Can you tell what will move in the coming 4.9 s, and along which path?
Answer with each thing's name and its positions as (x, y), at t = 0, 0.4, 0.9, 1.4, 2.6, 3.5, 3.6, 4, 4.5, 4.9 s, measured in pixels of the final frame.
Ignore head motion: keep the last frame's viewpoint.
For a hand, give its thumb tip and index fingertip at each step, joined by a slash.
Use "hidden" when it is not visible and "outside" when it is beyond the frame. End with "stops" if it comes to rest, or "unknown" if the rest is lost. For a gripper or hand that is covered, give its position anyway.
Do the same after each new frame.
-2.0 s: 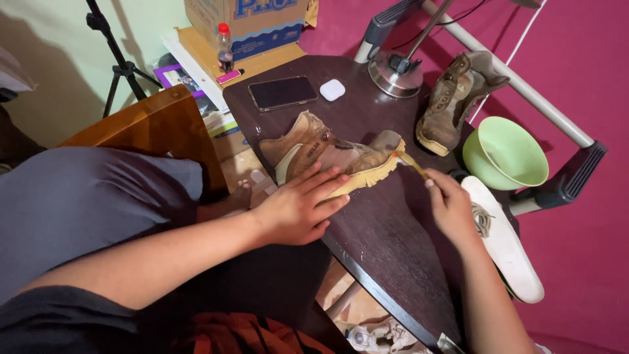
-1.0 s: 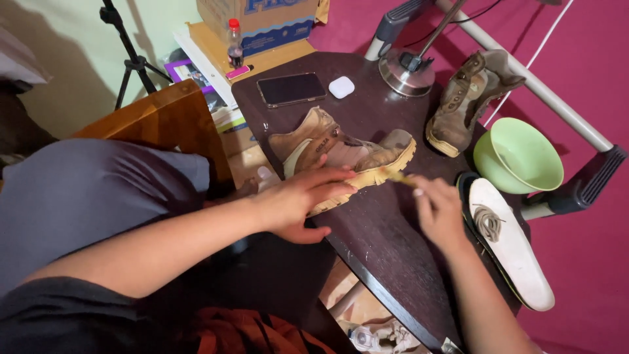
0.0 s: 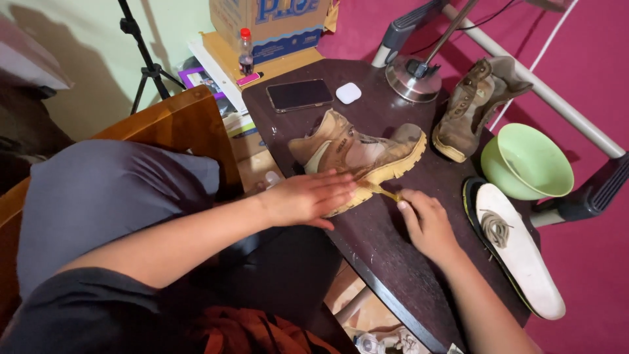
yellow toothbrush: (386, 193) (394, 190) (377, 200) (399, 185) (369, 208) (370, 210) (399, 194) (398, 187) (382, 201) (400, 186)
left hand: (337, 233)/(353, 196) (322, 224)/(349, 203) (333, 221)/(349, 185) (328, 221)/(351, 183) (332, 226)/(352, 189) (335, 225)/(350, 196) (337, 223)/(349, 199) (343, 215)/(358, 214) stops
right hand: (399, 202)/(395, 194) (405, 205)/(406, 199) (391, 214)/(387, 205) (427, 200)/(421, 191) (397, 219)/(391, 212) (398, 216)/(390, 211) (417, 202)/(414, 199) (423, 201)/(420, 192) (406, 214)/(402, 205) (424, 200)/(419, 191)

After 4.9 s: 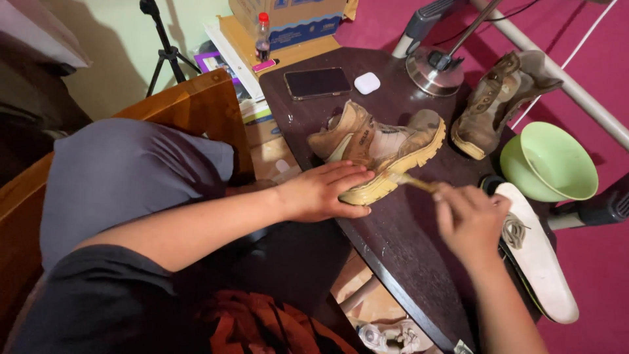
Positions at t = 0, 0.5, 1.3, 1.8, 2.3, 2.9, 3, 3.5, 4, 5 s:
yellow toothbrush: (416, 183) (392, 196) (410, 188) (386, 202) (415, 188) (408, 182) (413, 181) (381, 200) (378, 203) (407, 196)
right hand: (441, 199)/(436, 190) (418, 208)/(412, 201) (437, 206)/(431, 194) (415, 217)/(406, 207) (442, 200)/(438, 190) (432, 197)/(428, 190) (434, 196)/(430, 188) (410, 215)/(403, 203) (403, 212)/(397, 203) (439, 222)/(425, 206)

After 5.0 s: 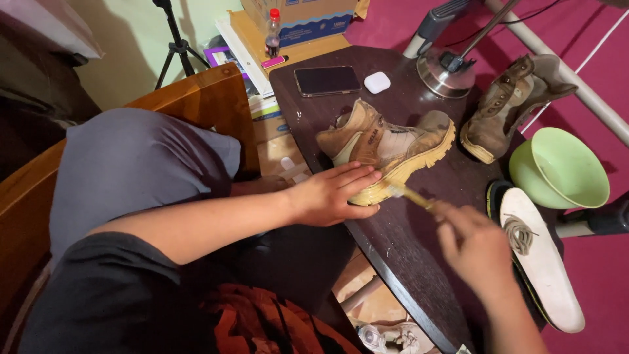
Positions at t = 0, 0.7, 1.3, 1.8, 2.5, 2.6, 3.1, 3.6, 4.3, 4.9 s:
yellow toothbrush: (415, 198) (429, 193) (429, 191) (433, 190) (399, 210) (420, 195) (413, 199) (397, 214) (432, 192) (393, 217)
right hand: (447, 224)/(433, 208) (456, 231)/(450, 205) (455, 229)/(445, 203) (462, 230)/(452, 205) (428, 236)/(416, 224) (448, 227)/(436, 203) (443, 230)/(432, 211) (428, 242)/(415, 222) (460, 230)/(449, 202) (425, 240)/(410, 226)

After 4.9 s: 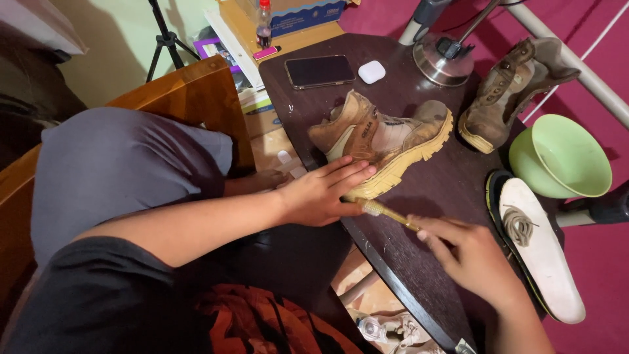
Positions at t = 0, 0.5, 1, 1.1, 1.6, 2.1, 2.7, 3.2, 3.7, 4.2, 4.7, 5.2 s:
yellow toothbrush: (391, 213) (415, 187) (393, 201) (426, 178) (405, 190) (412, 188) (391, 198) (419, 178) stops
left hand: (350, 211)/(363, 209) (349, 208)/(368, 204) (349, 204)/(372, 204) (348, 203)/(373, 203) (346, 206)/(373, 204) (344, 208)/(368, 204) (348, 204)/(370, 203) (342, 135)/(348, 85) (332, 110)/(328, 92) (278, 169)/(278, 112) (217, 126)/(204, 134) (315, 95)/(316, 63)
right hand: (424, 236)/(408, 222) (446, 211)/(435, 198) (421, 216)/(409, 213) (448, 196)/(438, 190) (421, 206)/(416, 200) (438, 209)/(430, 206) (415, 212)/(408, 211) (442, 193)/(437, 187) (443, 194)/(437, 183) (442, 195)/(437, 185) (438, 196)/(433, 184) (438, 195)/(431, 184)

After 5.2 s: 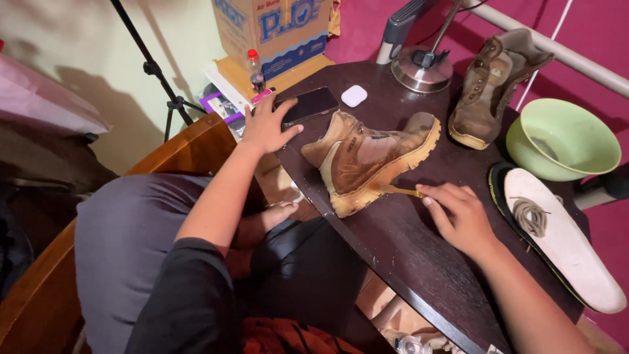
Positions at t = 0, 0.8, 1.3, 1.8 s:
left hand: (300, 128)/(296, 100) (301, 125)/(297, 99) (299, 125)/(295, 87) (295, 120)/(278, 96)
right hand: (426, 200)/(417, 190) (424, 201)/(414, 191) (424, 202)/(414, 191) (432, 206)/(422, 202)

